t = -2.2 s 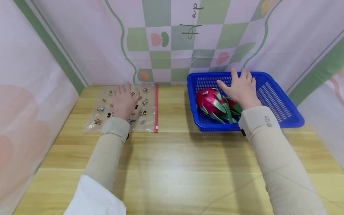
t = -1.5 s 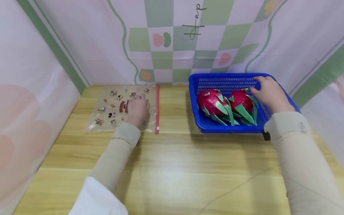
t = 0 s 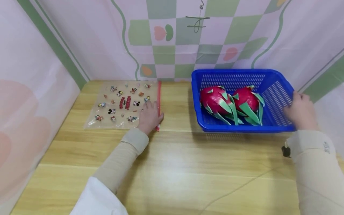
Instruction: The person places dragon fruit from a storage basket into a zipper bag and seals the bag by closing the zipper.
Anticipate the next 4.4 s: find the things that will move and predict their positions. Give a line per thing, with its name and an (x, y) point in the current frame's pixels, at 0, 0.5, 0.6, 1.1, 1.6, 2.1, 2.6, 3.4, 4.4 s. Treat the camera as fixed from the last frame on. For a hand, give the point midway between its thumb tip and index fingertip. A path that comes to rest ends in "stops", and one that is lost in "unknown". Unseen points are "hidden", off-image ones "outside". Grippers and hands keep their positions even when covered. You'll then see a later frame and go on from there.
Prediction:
clear cartoon-print zipper bag: (125, 105) (125, 104) (125, 104) (120, 102) (117, 101) (117, 100) (117, 100) (118, 98) (120, 97)
left hand: (166, 109) (164, 109) (164, 109) (160, 110) (155, 106) (155, 100) (154, 103) (154, 101) (156, 100)

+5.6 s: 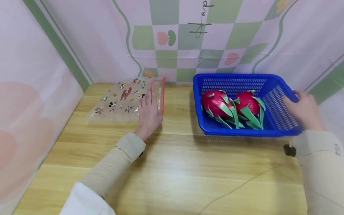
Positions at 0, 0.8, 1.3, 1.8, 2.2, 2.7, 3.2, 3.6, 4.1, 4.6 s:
red dragon fruit: (248, 107) (248, 107) (248, 107) (247, 106) (247, 107) (247, 107) (248, 106) (248, 106) (249, 104) (258, 95)
right hand: (297, 93) (272, 92) (263, 98) (258, 102) (259, 102) (259, 101) (264, 103) (266, 102) (266, 100) (277, 93)

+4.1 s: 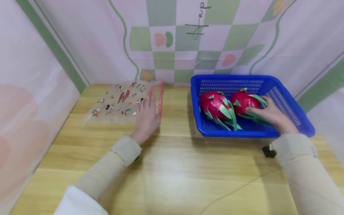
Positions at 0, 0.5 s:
red dragon fruit: (247, 105) (256, 96)
right hand: (263, 101) (275, 93)

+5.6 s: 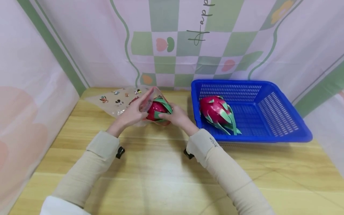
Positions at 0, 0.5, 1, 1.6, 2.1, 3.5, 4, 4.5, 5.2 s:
clear cartoon-print zipper bag: (131, 103) (131, 103) (133, 103) (135, 103) stops
red dragon fruit: (157, 109) (156, 107) (154, 99) (156, 99) (156, 98) (154, 100) stops
right hand: (170, 108) (174, 103) (175, 98) (170, 96) (169, 95) (165, 102) (167, 101) (167, 100) (167, 104)

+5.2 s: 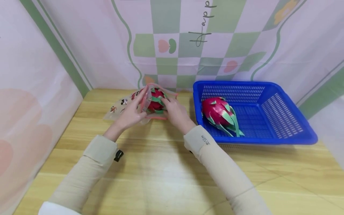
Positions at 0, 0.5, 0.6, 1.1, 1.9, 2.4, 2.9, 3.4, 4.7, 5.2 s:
clear cartoon-print zipper bag: (138, 103) (139, 104) (139, 104) (139, 104) (140, 104) (140, 104) (140, 104) (140, 104) (143, 109) (144, 109)
red dragon fruit: (154, 100) (161, 105) stops
left hand: (154, 99) (154, 99) (155, 99) (154, 99) (156, 101) (157, 101) (156, 101) (156, 101) (155, 107) (156, 107)
right hand: (169, 105) (184, 102) (191, 101) (226, 104) (226, 113) (230, 111) (232, 115) (231, 114) (230, 111) (229, 111)

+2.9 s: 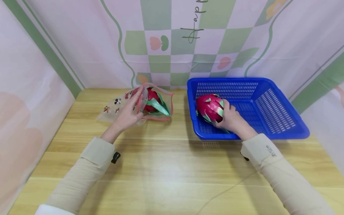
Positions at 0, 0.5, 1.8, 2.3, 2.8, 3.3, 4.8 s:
red dragon fruit: (212, 109) (211, 108) (211, 108) (211, 108) (211, 107) (211, 107) (217, 98)
right hand: (226, 112) (225, 111) (224, 108) (224, 108) (222, 106) (222, 106) (229, 99)

